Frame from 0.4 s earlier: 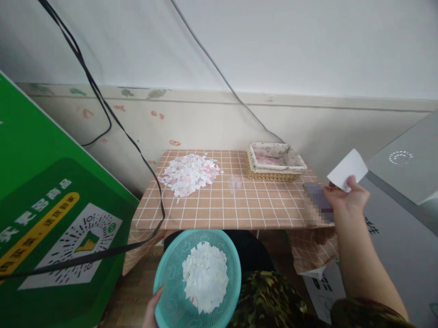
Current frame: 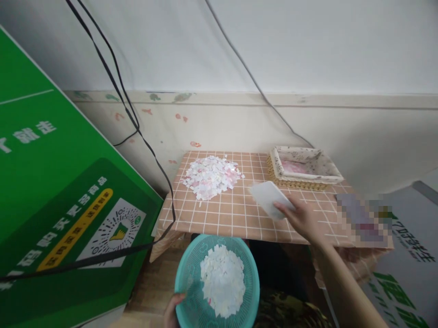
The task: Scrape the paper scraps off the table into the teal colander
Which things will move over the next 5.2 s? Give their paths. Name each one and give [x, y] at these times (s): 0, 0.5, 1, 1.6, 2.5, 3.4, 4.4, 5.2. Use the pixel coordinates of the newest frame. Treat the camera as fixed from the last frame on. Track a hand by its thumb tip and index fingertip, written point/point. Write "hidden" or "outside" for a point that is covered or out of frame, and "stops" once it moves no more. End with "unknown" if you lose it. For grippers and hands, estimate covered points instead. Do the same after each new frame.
teal plastic colander: [218, 284] [229, 280] [238, 283] [227, 277] stops
white plastic scraper: [271, 200] [239, 200] [235, 191] [233, 189] [234, 191] [240, 203] [233, 207] [236, 209]
left hand: [186, 291]/[196, 282] [198, 275]/[204, 272] [206, 273]/[213, 270] [197, 274]/[202, 270] stops
right hand: [279, 206]/[278, 205] [248, 208]/[244, 201] [243, 194]/[238, 189] [243, 192]/[238, 187] [242, 193]/[236, 188] [249, 207]/[243, 202] [241, 211]/[235, 205] [246, 212]/[239, 208]

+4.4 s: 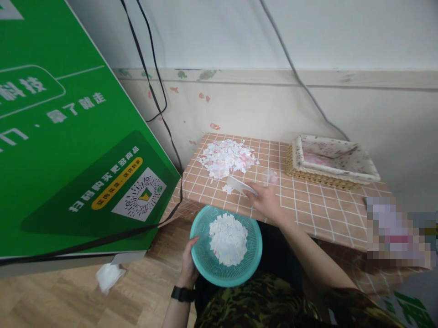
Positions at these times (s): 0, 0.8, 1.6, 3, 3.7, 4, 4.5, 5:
white plastic scraper: [242, 187] [244, 189] [239, 182] [248, 188] [259, 187] [258, 188] [246, 179] [263, 184]
right hand: [248, 191]/[243, 185] [253, 193]/[247, 188] [248, 185]/[245, 182] [252, 190]/[251, 187] [260, 190]/[262, 184] [261, 189]/[263, 185] [250, 181]/[250, 177] [265, 185]/[268, 181]

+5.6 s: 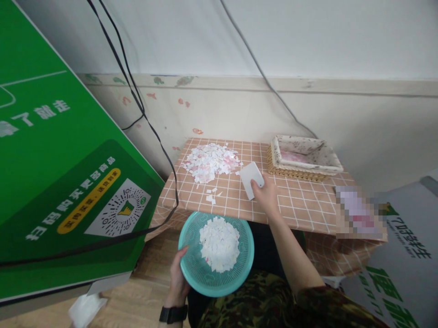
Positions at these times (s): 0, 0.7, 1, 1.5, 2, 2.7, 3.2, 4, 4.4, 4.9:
teal plastic colander: [216, 253] [216, 254] [217, 253] [217, 253] [216, 253] [213, 253] [214, 249] [208, 248] [207, 248] [204, 247]
white plastic scraper: [252, 179] [252, 187] [251, 190] [251, 191] [251, 189] [241, 193] [230, 196] [229, 186] [224, 188] [211, 201]
left hand: [189, 248]/[193, 244] [189, 248]/[193, 244] [189, 248]/[193, 244] [190, 248]/[194, 244] [189, 248]/[193, 244] [184, 246]/[189, 244] [184, 239]/[190, 236] [178, 238]/[183, 236] [176, 238]/[182, 236] [173, 238]/[179, 234]
right hand: [254, 180]/[257, 175] [256, 186]/[257, 180] [255, 190]/[256, 184] [255, 190]/[256, 186] [254, 189]/[256, 185] [243, 194]/[242, 188] [235, 196]/[234, 194] [232, 185]/[232, 181] [228, 187]/[227, 182] [216, 197]/[215, 193]

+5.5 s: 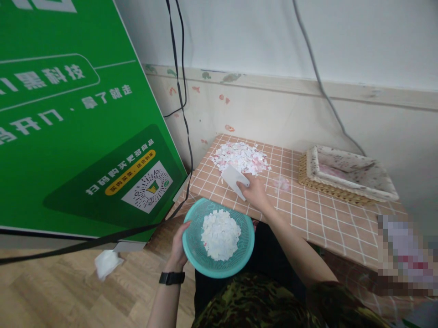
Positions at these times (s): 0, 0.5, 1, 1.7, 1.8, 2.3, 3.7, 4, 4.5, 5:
teal plastic colander: [218, 238] [217, 236] [220, 238] [237, 254] stops
white plastic scraper: [235, 180] [229, 192] [232, 187] [236, 194] [237, 193] [292, 185] [285, 176] [282, 169] [279, 166] [277, 161]
left hand: [193, 223]/[197, 221] [192, 220]/[197, 217] [195, 225]/[198, 224] [212, 237]/[215, 238] stops
right hand: [240, 182]/[240, 176] [234, 194]/[231, 192] [242, 197]/[234, 187] [247, 209]/[237, 195] [246, 207]/[237, 193] [295, 191]/[293, 184] [292, 178]/[287, 178] [289, 174]/[284, 172] [289, 170]/[285, 171] [285, 165]/[284, 165]

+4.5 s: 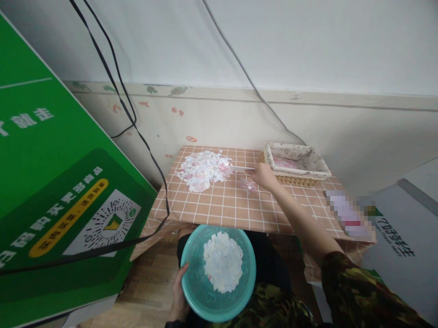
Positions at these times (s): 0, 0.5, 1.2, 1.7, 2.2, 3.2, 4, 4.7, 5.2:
white plastic scraper: [242, 169] [239, 164] [242, 171] [231, 194] [234, 177] [239, 185] [237, 183] [239, 184] [234, 185]
right hand: [250, 171]/[248, 172] [247, 167]/[246, 166] [252, 171]/[254, 172] [245, 206]/[233, 195] [239, 183]/[235, 179] [243, 186]/[241, 184] [239, 185]/[237, 185] [242, 184]/[241, 185] [237, 184]/[235, 185]

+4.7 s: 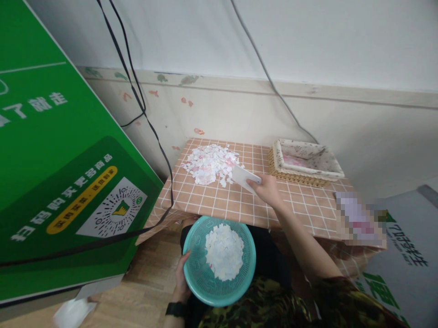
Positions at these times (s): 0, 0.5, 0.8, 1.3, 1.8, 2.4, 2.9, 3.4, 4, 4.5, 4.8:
white plastic scraper: [246, 179] [240, 180] [245, 179] [247, 181] [245, 182] [248, 186] [239, 178] [242, 172] stops
right hand: [249, 180]/[247, 181] [244, 179]/[242, 180] [249, 179]/[247, 179] [249, 180]/[249, 181] [249, 179]/[249, 180] [252, 184]/[251, 183] [245, 179]/[241, 177] [247, 170]/[250, 173] [245, 169]/[247, 172] [248, 171]/[251, 175] [248, 171]/[251, 174]

